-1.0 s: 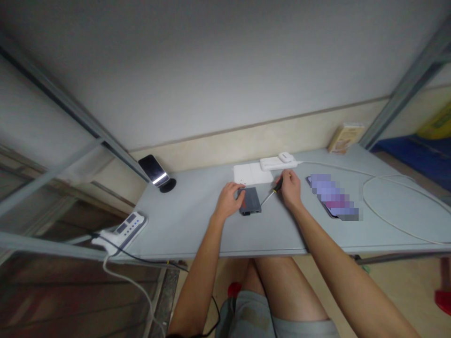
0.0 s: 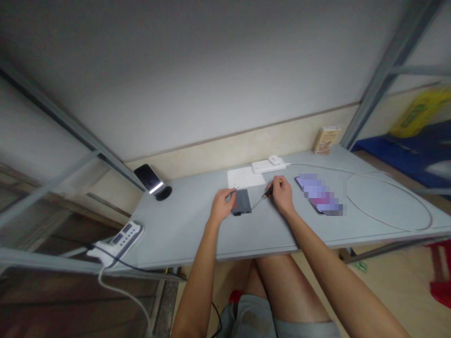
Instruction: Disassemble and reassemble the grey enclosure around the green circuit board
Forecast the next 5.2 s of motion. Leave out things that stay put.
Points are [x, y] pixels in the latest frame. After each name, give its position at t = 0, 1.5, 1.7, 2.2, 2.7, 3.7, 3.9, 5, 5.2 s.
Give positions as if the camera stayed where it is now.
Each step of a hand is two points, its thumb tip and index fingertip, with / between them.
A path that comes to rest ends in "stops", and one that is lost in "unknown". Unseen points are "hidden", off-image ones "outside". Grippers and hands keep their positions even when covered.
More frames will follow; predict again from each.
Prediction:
black and yellow screwdriver: [268, 192] [272, 202] [275, 210] [276, 210] [275, 210] [280, 210] [281, 208] [282, 200] [281, 200]
left hand: [235, 193]/[238, 190] [230, 194]/[235, 193] [231, 194]/[235, 193] [231, 194]/[235, 192] [232, 194]/[236, 193] [232, 195]/[236, 193] [233, 196]/[238, 194] [237, 181]/[238, 181] [237, 183]/[238, 181]
right hand: [274, 174]/[272, 184] [277, 189]/[276, 199] [276, 205]/[273, 204] [276, 212]/[273, 200] [277, 211]/[273, 199] [284, 209]/[280, 206] [285, 205]/[284, 203] [285, 201]/[285, 198] [285, 200]/[286, 198]

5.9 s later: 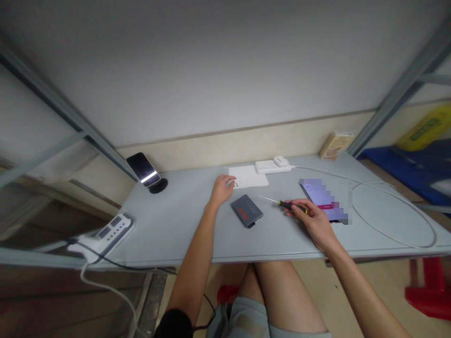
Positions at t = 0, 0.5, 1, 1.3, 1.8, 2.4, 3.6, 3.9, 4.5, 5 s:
black and yellow screwdriver: [285, 205] [288, 203] [283, 206] [282, 206] [287, 207] [304, 202] [275, 179] [272, 181] stops
grey enclosure cover: [247, 210] [247, 210] [249, 213] [255, 210] [268, 209] [286, 204] [278, 203] stops
enclosure base with green circuit board: hidden hidden hidden hidden hidden [246, 207] [256, 201] stops
left hand: [233, 181]/[236, 179] [233, 181]/[238, 180] [238, 222]/[244, 207] [250, 223]/[249, 209] [269, 225]/[265, 207] [242, 218]/[243, 198] [259, 210]/[260, 193] stops
right hand: [291, 205]/[291, 204] [294, 204]/[295, 200] [283, 209]/[281, 201] [280, 209]/[279, 203] [281, 208]/[285, 204] [299, 206]/[304, 198] [279, 170]/[279, 164] [274, 173]/[273, 167] [270, 175]/[270, 170] [270, 176]/[270, 170]

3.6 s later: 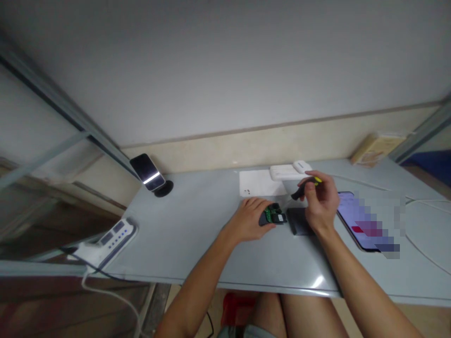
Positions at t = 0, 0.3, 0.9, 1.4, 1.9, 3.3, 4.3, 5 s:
black and yellow screwdriver: [299, 192] [293, 194] [290, 194] [290, 195] [290, 196] [285, 190] stops
right hand: [305, 182]/[304, 174] [297, 185]/[295, 176] [292, 187]/[291, 180] [292, 188]/[291, 180] [292, 188]/[291, 180] [298, 172]/[293, 176] [297, 174]/[290, 180] [300, 172]/[293, 175]

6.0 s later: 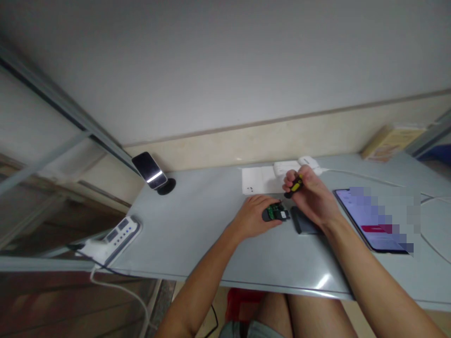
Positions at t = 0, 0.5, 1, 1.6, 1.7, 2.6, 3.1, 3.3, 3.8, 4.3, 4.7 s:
right hand: [304, 175]/[302, 178] [314, 164]/[297, 175] [306, 170]/[301, 176] [301, 171]/[297, 174] [307, 166]/[298, 169] [299, 174]/[295, 174] [306, 170]/[302, 171] [303, 173]/[297, 174] [306, 172]/[304, 174] [300, 171]/[300, 170] [300, 172]/[288, 173]

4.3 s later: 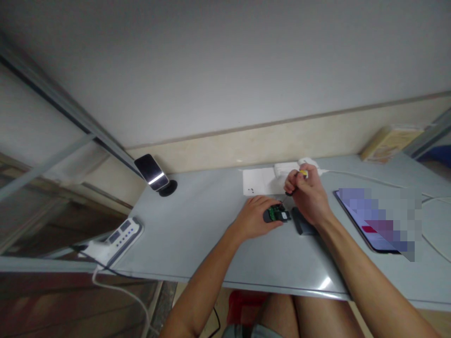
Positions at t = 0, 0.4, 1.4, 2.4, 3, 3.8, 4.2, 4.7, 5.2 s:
black and yellow screwdriver: [292, 188] [288, 188] [294, 187] [302, 185] [283, 175] [268, 179] stops
left hand: [283, 224]/[282, 205] [283, 224]/[281, 205] [279, 218]/[280, 204] [274, 181]/[273, 181] [252, 194]/[253, 197] [256, 202]/[258, 205] stops
right hand: [299, 171]/[300, 170] [300, 172]/[287, 173] [306, 169]/[299, 173] [313, 171]/[318, 168] [296, 156]/[291, 158] [274, 164]/[270, 168] [280, 163]/[271, 172] [278, 167]/[272, 175] [278, 164]/[277, 172]

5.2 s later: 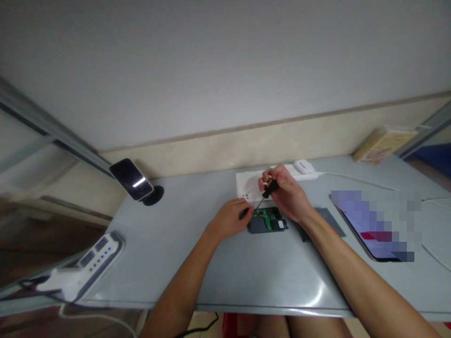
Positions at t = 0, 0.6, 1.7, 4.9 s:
right hand: [278, 172]/[276, 179] [279, 167]/[273, 171] [280, 167]/[269, 174] [278, 173]/[267, 180]

